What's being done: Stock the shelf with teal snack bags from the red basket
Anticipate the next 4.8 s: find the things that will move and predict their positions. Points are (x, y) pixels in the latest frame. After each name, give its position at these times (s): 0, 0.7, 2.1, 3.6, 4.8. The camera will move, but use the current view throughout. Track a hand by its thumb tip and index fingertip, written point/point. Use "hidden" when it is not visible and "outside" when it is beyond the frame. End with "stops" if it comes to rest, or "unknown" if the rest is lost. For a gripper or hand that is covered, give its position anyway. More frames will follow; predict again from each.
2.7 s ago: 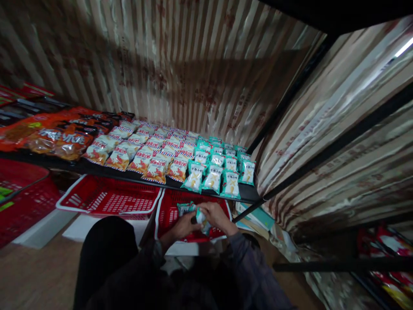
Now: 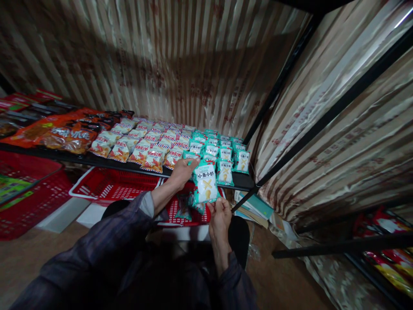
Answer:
teal snack bag: (206, 183) (193, 191) (193, 183) (196, 177) (185, 179)
left hand: (204, 158)/(198, 168) (197, 167)/(192, 175) (190, 190)/(191, 184) (191, 183)/(193, 178) (182, 180)/(183, 177)
right hand: (219, 197)/(218, 202) (216, 186)/(215, 180) (210, 171)/(207, 173) (201, 189)/(204, 183) (191, 191)/(196, 185)

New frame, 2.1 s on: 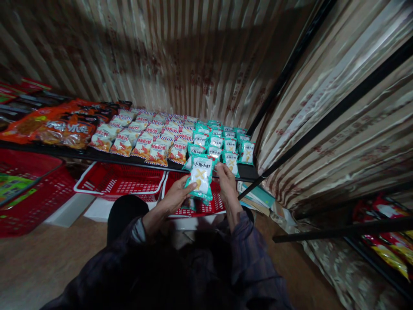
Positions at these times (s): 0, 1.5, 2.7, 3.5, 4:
teal snack bag: (201, 177) (204, 170) (193, 172) (198, 172) (204, 167)
left hand: (199, 184)/(199, 177) (201, 177)/(200, 172) (191, 174)/(190, 170) (198, 173)/(195, 170) (199, 175)/(191, 164)
right hand: (218, 164)/(214, 166) (209, 182)/(210, 176) (200, 185)/(203, 178) (206, 184)/(210, 177) (213, 186)/(212, 175)

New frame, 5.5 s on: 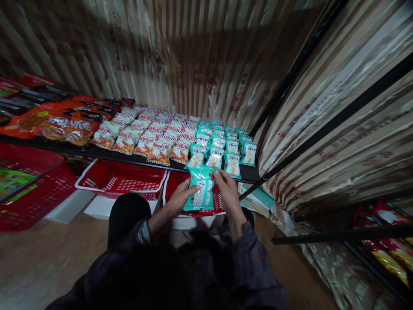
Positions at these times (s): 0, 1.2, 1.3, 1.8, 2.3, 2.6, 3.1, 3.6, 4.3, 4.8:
teal snack bag: (201, 189) (209, 191) (210, 190) (212, 187) (200, 174) (201, 176) (198, 177) (198, 178) (213, 180) (213, 181)
left hand: (201, 186)/(202, 179) (208, 181)/(208, 178) (210, 187)/(210, 182) (208, 192)/(208, 187) (199, 180)/(197, 176) (198, 182)/(196, 178) (199, 181)/(197, 181) (203, 181)/(195, 182) (204, 191)/(207, 186) (205, 187)/(200, 186)
right hand: (216, 171)/(212, 169) (222, 173)/(221, 172) (223, 172)/(222, 171) (224, 168)/(224, 169) (210, 184)/(210, 184) (209, 187)/(211, 186) (207, 190)/(209, 184) (210, 192)/(206, 181) (211, 190)/(213, 183) (216, 188)/(215, 183)

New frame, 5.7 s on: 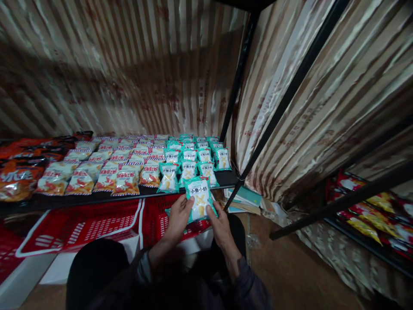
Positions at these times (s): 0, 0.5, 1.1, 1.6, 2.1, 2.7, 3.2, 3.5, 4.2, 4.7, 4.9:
teal snack bag: (200, 199) (220, 178) (223, 162) (222, 160) (222, 160) (221, 162) (222, 163) stops
left hand: (197, 197)/(196, 196) (220, 177)/(215, 178) (221, 163)/(219, 163) (219, 163)/(217, 160) (221, 164)/(215, 157) (220, 165)/(213, 156) (221, 164)/(215, 156) (225, 163)/(217, 158) unknown
right hand: (207, 208)/(205, 201) (227, 185)/(228, 179) (228, 163)/(229, 160) (226, 162)/(228, 159) (226, 161)/(228, 159) (224, 162)/(228, 163) (225, 162)/(227, 162) (227, 162)/(227, 163) (227, 162)/(230, 162) stops

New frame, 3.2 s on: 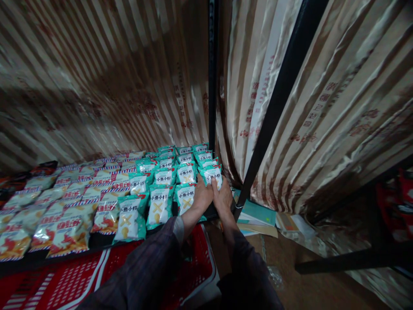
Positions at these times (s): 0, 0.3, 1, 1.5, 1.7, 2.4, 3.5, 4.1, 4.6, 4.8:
right hand: (214, 179)/(220, 176) (217, 179)/(220, 178) (218, 180)/(223, 176) (216, 179)/(223, 175) (216, 180)/(224, 174) (214, 184)/(224, 172) (216, 177)/(223, 170) (214, 178)/(224, 169) (220, 182)/(222, 171) (213, 189)/(211, 181)

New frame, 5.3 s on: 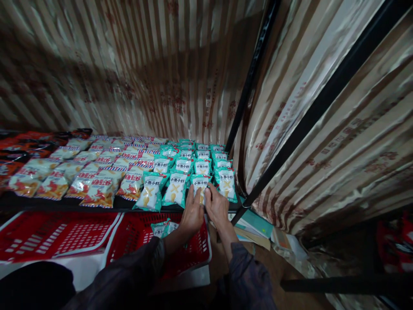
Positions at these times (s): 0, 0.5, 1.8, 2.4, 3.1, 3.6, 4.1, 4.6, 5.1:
teal snack bag: (200, 190) (203, 180) (203, 179) (204, 178) (203, 178) (205, 182) stops
left hand: (201, 205)/(201, 189) (204, 193)/(203, 180) (198, 179)/(194, 173) (198, 178)/(195, 173) (199, 181)/(193, 175) (200, 185)/(193, 177) (205, 189)/(194, 177) stops
right hand: (208, 189)/(208, 183) (208, 186)/(210, 176) (205, 177)/(215, 169) (206, 178)/(217, 169) (207, 179)/(212, 169) (231, 180)/(231, 170) (225, 182)/(234, 174) (228, 181)/(236, 172) (227, 182)/(233, 174)

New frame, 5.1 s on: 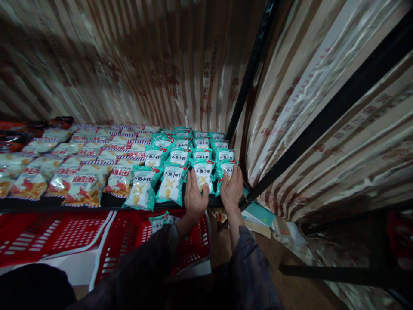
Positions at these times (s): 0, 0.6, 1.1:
left hand: (205, 184)/(192, 170) (207, 187)/(197, 173) (207, 196)/(204, 179)

